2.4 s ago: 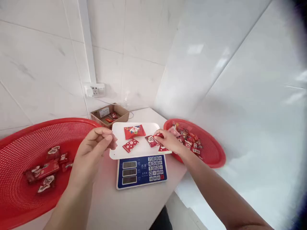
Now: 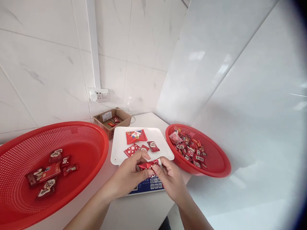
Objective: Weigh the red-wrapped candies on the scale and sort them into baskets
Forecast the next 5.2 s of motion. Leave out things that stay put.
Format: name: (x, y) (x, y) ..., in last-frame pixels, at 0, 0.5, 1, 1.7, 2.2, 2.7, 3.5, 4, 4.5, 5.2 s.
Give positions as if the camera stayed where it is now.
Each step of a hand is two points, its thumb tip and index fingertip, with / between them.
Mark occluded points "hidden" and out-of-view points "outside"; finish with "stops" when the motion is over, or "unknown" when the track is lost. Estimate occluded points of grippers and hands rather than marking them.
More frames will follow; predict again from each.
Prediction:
red candy with white dots: (132, 150) (132, 150) (132, 150) (132, 150) (132, 150) (137, 153) stops
small red candy with round white logo: (144, 149) (144, 149) (144, 149) (144, 149) (144, 155) (145, 156) (148, 155) stops
long red packet with white ends: (149, 165) (156, 134) (152, 136) (147, 142) (147, 142) (147, 142) (147, 142) (147, 142) (148, 139) (148, 139)
left hand: (155, 170)/(152, 164) (125, 141)/(126, 140) (126, 143)/(128, 142) (124, 144)/(126, 142) (121, 143)/(123, 140) (120, 143)/(122, 141) (122, 143)/(123, 141) (121, 144)/(123, 142) (122, 143)/(123, 141) (121, 142)/(121, 140)
right hand: (153, 165)/(159, 175) (158, 130)/(159, 134) (149, 136)/(151, 132) (148, 148)/(146, 137) (141, 155)/(136, 143) (138, 150)/(135, 148) (147, 137)/(140, 140) (139, 136)/(131, 138) (151, 138)/(146, 136) (155, 158)/(150, 149)

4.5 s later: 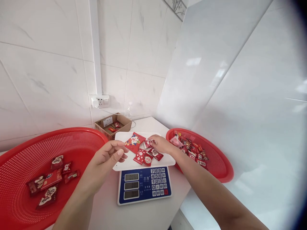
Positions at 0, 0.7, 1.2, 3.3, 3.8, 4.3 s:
dark red candy with white label: (156, 154) (155, 153) (158, 154) (165, 150) stops
left hand: (123, 148)/(124, 147) (122, 147)/(123, 145) (115, 158)/(113, 153) unknown
right hand: (152, 143)/(147, 140) (156, 163)/(151, 154) (165, 176)/(159, 162) (142, 224)/(135, 223) stops

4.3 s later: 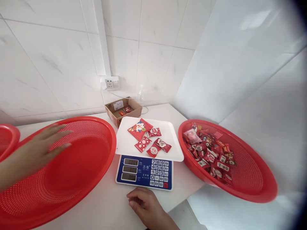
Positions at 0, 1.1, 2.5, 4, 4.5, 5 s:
long red packet with white ends: (154, 132) (161, 134) (116, 212) hidden hidden hidden
left hand: (79, 142)/(83, 132) (162, 136)/(165, 129) outside/(128, 211) unknown
right hand: (130, 203)/(126, 200) (131, 206)/(125, 200) (130, 209)/(124, 208) (207, 157)/(202, 147) (218, 146)/(220, 143) (220, 145)/(217, 143)

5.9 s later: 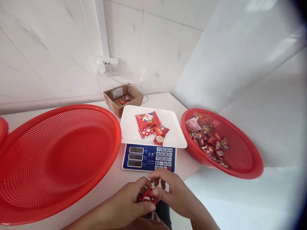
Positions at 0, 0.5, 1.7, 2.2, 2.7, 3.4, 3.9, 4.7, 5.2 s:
red candy with white dots: (147, 132) (147, 132) (147, 132) (147, 132) (147, 132) (146, 132) (147, 130) (148, 126) (125, 134)
long red packet with white ends: (148, 195) (144, 191) (194, 161) (200, 138) (194, 140) (192, 142) (191, 141) stops
red perforated plastic basket: (60, 158) (60, 158) (60, 158) (60, 158) (53, 153) (56, 150) stops
left hand: (154, 206)/(154, 197) (152, 199)/(148, 194) (138, 192)/(141, 182) (97, 180)/(107, 167) (94, 178)/(104, 160) (148, 135)/(155, 117) (152, 136)/(155, 117) (151, 131)/(153, 121) (145, 120)/(148, 123)
right hand: (153, 187)/(150, 179) (144, 185)/(154, 196) (197, 160)/(180, 160) (206, 141)/(202, 143) (202, 143)/(199, 143) (201, 143)/(196, 141) (200, 144)/(194, 140) (198, 144)/(193, 140) (198, 144)/(192, 140)

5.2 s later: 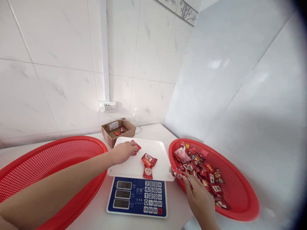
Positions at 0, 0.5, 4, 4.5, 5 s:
large red packet with colorful cartoon: (135, 146) (37, 176) stops
red candy with white dots: (106, 166) (55, 179) stops
right hand: (184, 176)/(181, 173) (184, 177)/(181, 173) (197, 164)/(199, 162) unknown

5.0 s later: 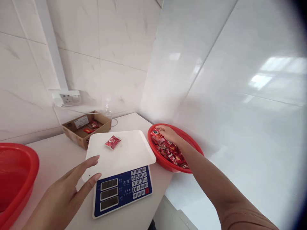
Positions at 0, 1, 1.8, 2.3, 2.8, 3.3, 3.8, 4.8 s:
orange-red candy packet: (156, 133) (123, 160) hidden hidden hidden hidden hidden hidden
red candy with white oval logo: hidden hidden hidden hidden (150, 137) (100, 162) stops
dark red candy packet: hidden hidden hidden hidden (158, 134) (119, 142) (122, 148) (121, 151)
left hand: (94, 174)/(94, 158) (91, 173)/(93, 159) (94, 172)/(93, 160) (96, 172)/(96, 160) (95, 174)/(97, 161) (88, 174)/(91, 159) stops
right hand: (161, 132)/(155, 128) (122, 159)/(122, 152) (170, 152)/(169, 147) (170, 151)/(165, 140) (153, 142)/(150, 135) (124, 141)/(120, 141) (129, 154)/(118, 150) (164, 145)/(161, 139)

